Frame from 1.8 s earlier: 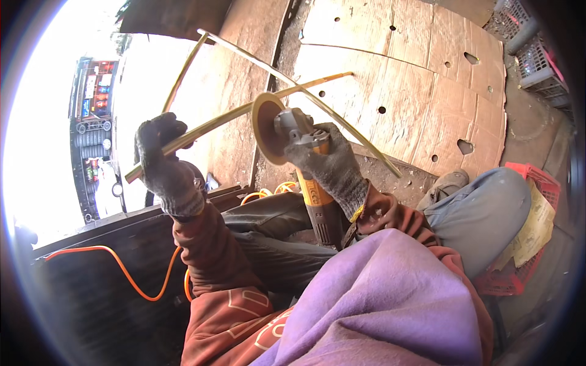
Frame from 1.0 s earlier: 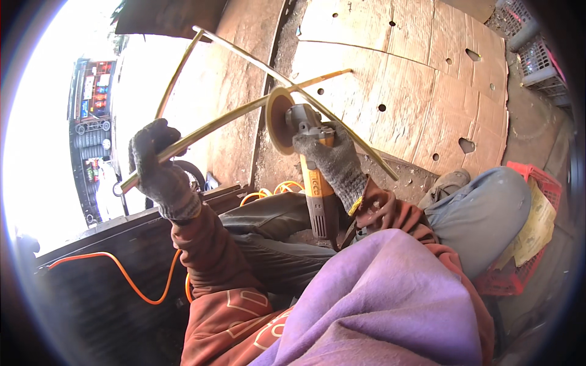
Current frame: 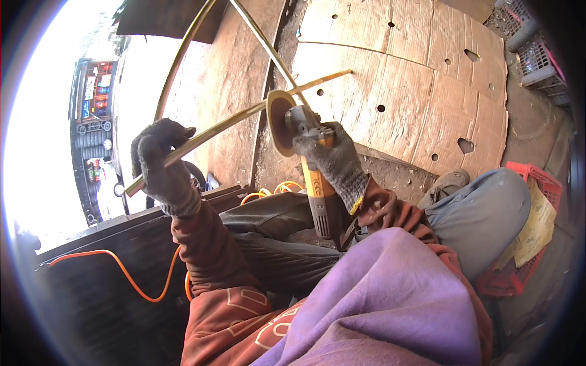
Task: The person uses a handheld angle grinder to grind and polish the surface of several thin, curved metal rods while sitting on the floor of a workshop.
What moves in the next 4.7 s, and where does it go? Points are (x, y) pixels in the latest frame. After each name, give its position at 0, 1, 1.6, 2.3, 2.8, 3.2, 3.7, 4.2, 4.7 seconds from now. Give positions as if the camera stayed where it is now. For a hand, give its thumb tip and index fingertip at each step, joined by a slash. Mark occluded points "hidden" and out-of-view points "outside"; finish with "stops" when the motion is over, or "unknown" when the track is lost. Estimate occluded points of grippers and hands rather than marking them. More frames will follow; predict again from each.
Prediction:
orange and grey angle grinder: (312, 169) (306, 173) (303, 172) (308, 173) (310, 174) (307, 181) (318, 161) stops
frame of joined brass-coloured rods: (297, 90) (293, 91) (297, 89) (305, 87) (306, 86) (303, 85) (309, 81) stops
left hand: (143, 145)/(163, 129) (140, 139)/(160, 125) (144, 143)/(168, 122) (147, 153)/(168, 125) (148, 157)/(168, 127) (142, 149)/(166, 120) (140, 147)/(160, 117) (131, 135)/(155, 107) (132, 137)/(167, 128)
right hand: (296, 145)/(307, 130) (299, 139)/(307, 131) (294, 145)/(303, 130) (290, 153)/(306, 131) (295, 150)/(309, 132) (294, 154)/(308, 136) (313, 128)/(317, 127) stops

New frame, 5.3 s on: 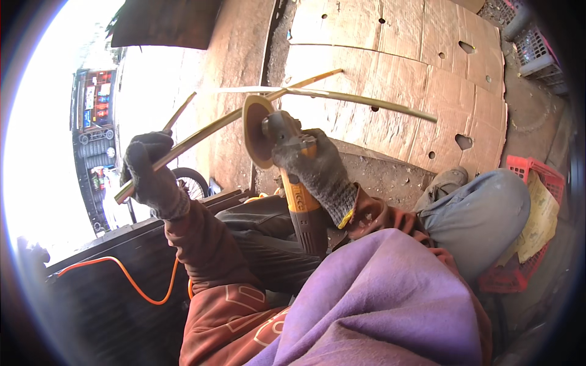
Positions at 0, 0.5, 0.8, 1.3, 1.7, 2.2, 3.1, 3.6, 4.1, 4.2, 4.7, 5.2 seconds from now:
orange and grey angle grinder: (293, 179) (282, 185) (309, 164) (307, 166) (309, 166) (304, 170) (298, 177) (286, 180) (286, 180) (298, 168) (294, 178) (298, 177)
frame of joined brass-coloured rods: (287, 90) (276, 96) (284, 94) (286, 94) (287, 93) (283, 96) (282, 96) (281, 93) (282, 90) (275, 96) (275, 99) (281, 96)
left hand: (128, 150)/(161, 150) (137, 142)/(163, 145) (144, 147)/(169, 148) (144, 145)/(166, 145) (143, 146)/(164, 146) (150, 152)/(166, 151) (151, 147)/(167, 149) (146, 135)/(164, 141) (146, 131)/(165, 139) (146, 138)/(165, 144) (153, 146)/(167, 148) (153, 144)/(168, 148)
right hand: (282, 152)/(292, 138) (274, 158)/(287, 136) (296, 133)/(307, 130) (292, 139)/(300, 130) (296, 136)/(302, 129) (296, 137)/(299, 131) (291, 145)/(296, 133) (273, 162)/(286, 135) (273, 159)/(285, 132) (281, 148)/(292, 130) (275, 164)/(287, 139) (279, 160)/(289, 137)

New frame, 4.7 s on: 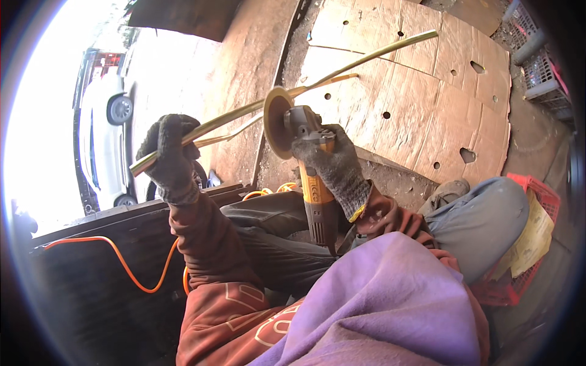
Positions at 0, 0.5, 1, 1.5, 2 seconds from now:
left hand: (172, 117)/(186, 122) (173, 115)/(188, 121) (170, 117)/(186, 124) (168, 116)/(170, 110) (147, 107)/(167, 112)

